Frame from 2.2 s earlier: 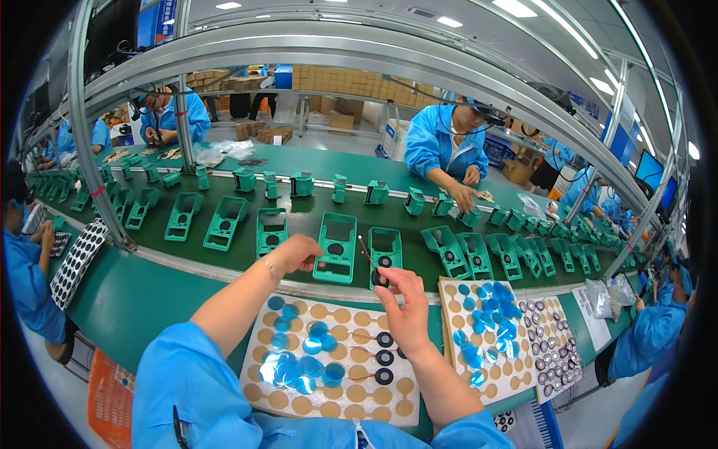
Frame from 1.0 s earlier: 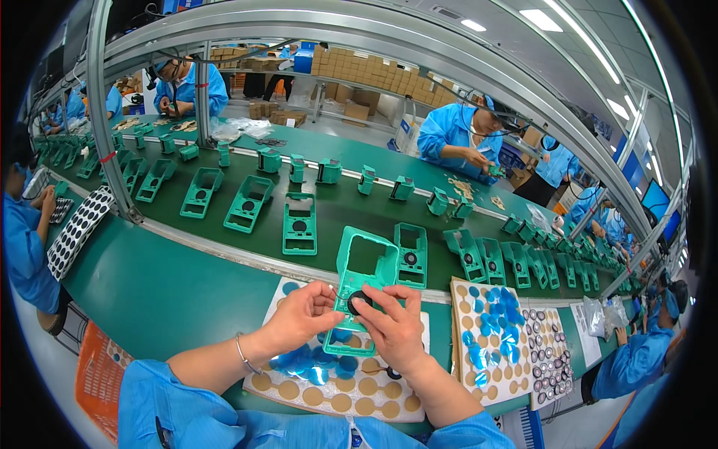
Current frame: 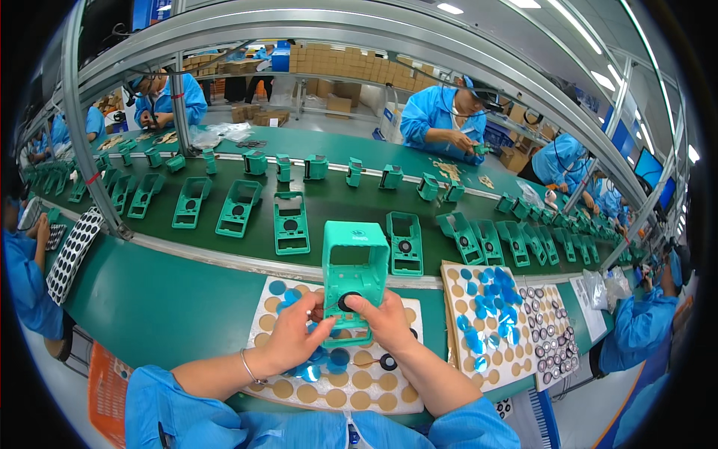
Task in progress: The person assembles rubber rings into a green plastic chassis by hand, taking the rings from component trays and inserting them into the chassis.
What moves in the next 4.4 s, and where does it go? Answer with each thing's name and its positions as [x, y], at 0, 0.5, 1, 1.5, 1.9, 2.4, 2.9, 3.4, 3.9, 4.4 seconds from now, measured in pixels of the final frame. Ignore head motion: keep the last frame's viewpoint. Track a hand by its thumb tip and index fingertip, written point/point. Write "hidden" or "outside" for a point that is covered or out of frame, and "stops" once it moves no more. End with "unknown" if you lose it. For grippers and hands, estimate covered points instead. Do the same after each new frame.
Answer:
green plastic chassis: [353, 281] [352, 233] [345, 237] stops
black ring with wire: [350, 302] [350, 235] [344, 240] stops
black ring with wire: hidden hidden hidden [347, 309] [339, 305] [335, 303] [334, 302] [328, 303] [326, 300] [321, 303]
left hand: [331, 324]/[328, 304] [342, 237]/[342, 237] [343, 303]/[339, 280] [342, 306]/[348, 300] [329, 299]/[334, 291] [323, 301]/[326, 301] [320, 302]/[324, 301] [316, 303]/[316, 303] [313, 302]/[316, 303] [311, 306]/[311, 306]
right hand: [350, 299]/[347, 289] [373, 317]/[376, 313] [373, 309]/[374, 305] [348, 298]/[353, 297] [337, 321]/[330, 291] [337, 317]/[328, 289] [336, 318]/[325, 288] [327, 321]/[322, 293] [326, 316]/[321, 289] [325, 318]/[314, 292]

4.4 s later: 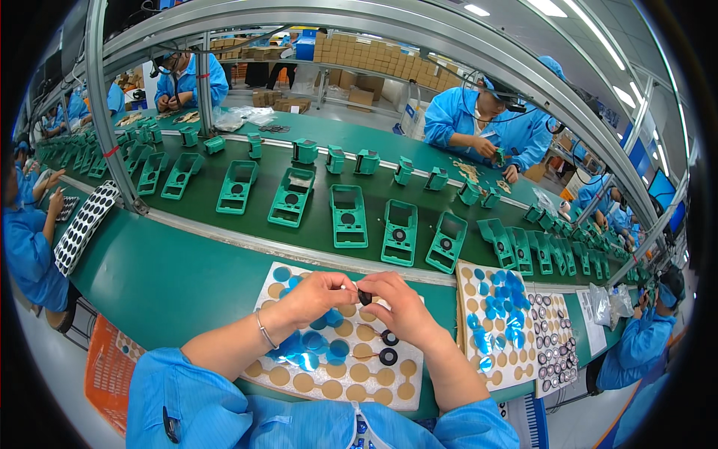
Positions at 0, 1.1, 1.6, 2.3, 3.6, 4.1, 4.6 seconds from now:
black ring with wire: [365, 295] [355, 303] [358, 303] [349, 286] [461, 258] [465, 263] [460, 255]
left hand: [357, 298]/[356, 298] [353, 291]/[351, 287] [347, 293]/[348, 293] [336, 285]/[339, 286] [309, 289]/[299, 286] [316, 288]/[309, 285] [402, 334]/[410, 318]
right hand: [369, 310]/[362, 285] [361, 310]/[349, 292] [371, 305]/[351, 297] [349, 302]/[347, 274] [453, 265]/[461, 254] [458, 269]/[465, 261] [453, 258]/[461, 258]

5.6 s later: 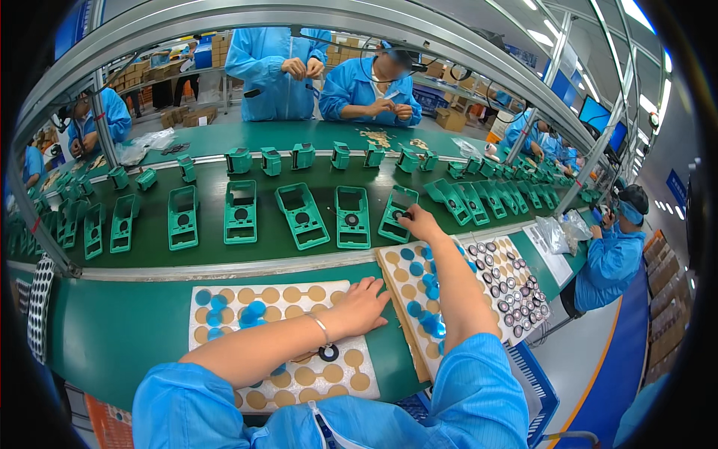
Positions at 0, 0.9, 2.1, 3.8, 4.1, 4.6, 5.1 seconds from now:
green plastic chassis: [302, 216] [301, 214] [218, 280] [190, 278] [198, 280] [301, 215] [293, 213]
black ring with wire: [405, 216] hidden [180, 297] [163, 298] [180, 301] [295, 219] [294, 223]
left hand: [383, 321]/[387, 292] [297, 224]/[293, 230] [218, 304]/[217, 290] [208, 310]/[207, 291] [216, 317]/[210, 299] [180, 317]/[177, 299] [182, 267]/[176, 254]
right hand: [400, 220]/[409, 213] [311, 221]/[318, 206] [239, 301]/[226, 277] [222, 292]/[237, 243] [225, 293]/[225, 284] [311, 212]/[313, 217] [282, 232]/[285, 227]

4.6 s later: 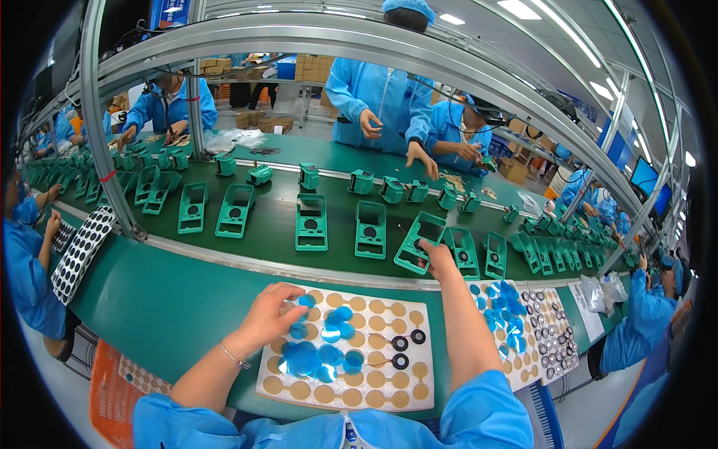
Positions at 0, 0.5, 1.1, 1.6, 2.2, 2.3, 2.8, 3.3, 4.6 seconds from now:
green plastic chassis: [370, 229] [370, 229] [362, 231] [240, 291] [215, 301] stops
green plastic chassis: [311, 222] [311, 222] [304, 228] [181, 288] [169, 291] stops
black ring with wire: [417, 337] [417, 337] [417, 337] [417, 337] [417, 337] hidden hidden hidden [343, 313]
left hand: [304, 311]/[303, 294] [293, 265]/[285, 252] [292, 233]/[290, 237] [166, 294]/[167, 298] [162, 237]/[159, 197] [122, 226]/[131, 202] [293, 276]/[299, 274] [335, 319]/[338, 315] [322, 314]/[327, 316]
right hand: [421, 241]/[420, 245] [396, 254]/[396, 250] [378, 245]/[378, 248] [266, 300]/[266, 299] [385, 311]/[388, 303] [388, 324]/[390, 319] [404, 338]/[397, 331] [403, 330]/[403, 326] [335, 330]/[324, 309]

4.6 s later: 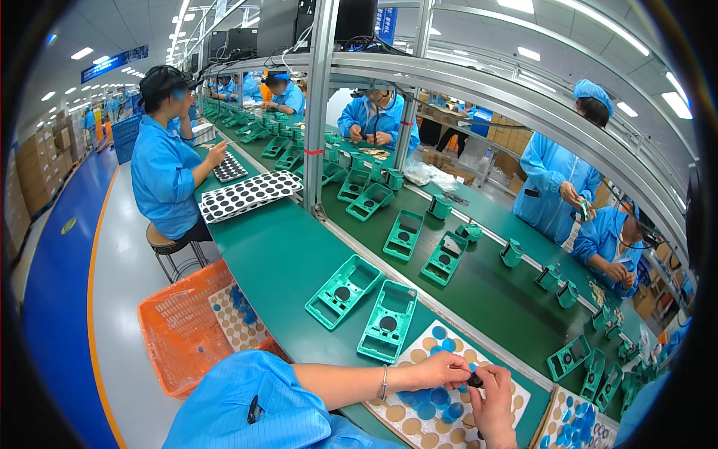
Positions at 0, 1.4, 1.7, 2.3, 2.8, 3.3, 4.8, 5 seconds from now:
green plastic chassis: [444, 258] [444, 258] [456, 262] [470, 276] [480, 356] [476, 357] [468, 356] [466, 356]
black ring with wire: [475, 381] [503, 358] [510, 353] [522, 350] [479, 363] [470, 364] [462, 369] [460, 368]
left hand: [468, 375]/[469, 378] [448, 355]/[442, 351] [452, 267]/[449, 254] [456, 274]/[452, 274] [454, 373]/[458, 358] [450, 376]/[452, 363] [432, 384]/[443, 365] [434, 379]/[445, 360]
right hand: [471, 393]/[478, 373] [509, 361]/[499, 350] [516, 357]/[508, 350] [526, 356]/[521, 351] [470, 377]/[479, 364] [463, 379]/[467, 366] [460, 371]/[460, 360] [455, 370]/[460, 359]

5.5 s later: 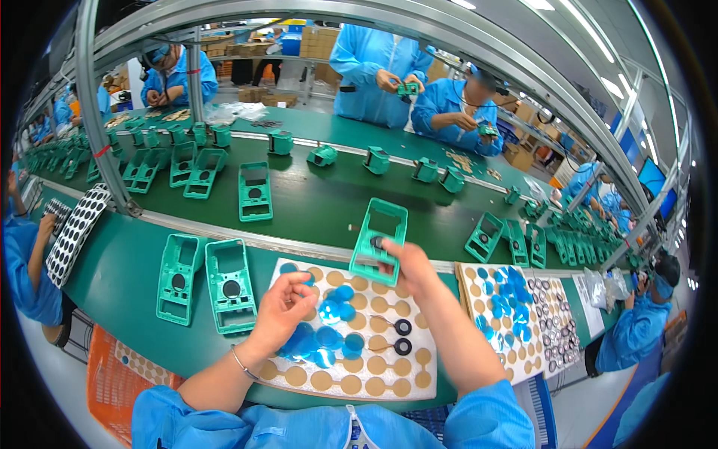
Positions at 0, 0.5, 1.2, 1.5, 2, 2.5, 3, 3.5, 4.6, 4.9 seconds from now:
green plastic chassis: [230, 286] [230, 286] [230, 286] [230, 286] [230, 286] [230, 286] [230, 286] [212, 281] [293, 279] [294, 282]
green plastic chassis: [379, 241] [395, 225] stops
black ring with wire: [379, 242] [394, 228] stops
black ring with wire: [403, 327] [375, 324] [329, 316] [307, 312] [324, 307] [324, 307] [346, 277] [332, 279] [316, 288] [320, 292]
left hand: [314, 300]/[309, 278] [318, 309]/[321, 301] [310, 307]/[322, 299] [304, 300]/[318, 290] [305, 305]/[312, 308] [307, 309]/[311, 309] [298, 306]/[293, 303] [198, 287]/[188, 277] [291, 302]/[292, 286] [291, 304]/[294, 289]
right hand: [384, 240]/[376, 242] [391, 324]/[397, 312] [319, 321]/[320, 309] [315, 326]/[314, 298] [323, 320]/[325, 297] [322, 323]/[321, 299] [340, 291]/[340, 265] [325, 297]/[327, 279] [314, 301]/[305, 286] [312, 304]/[303, 290]

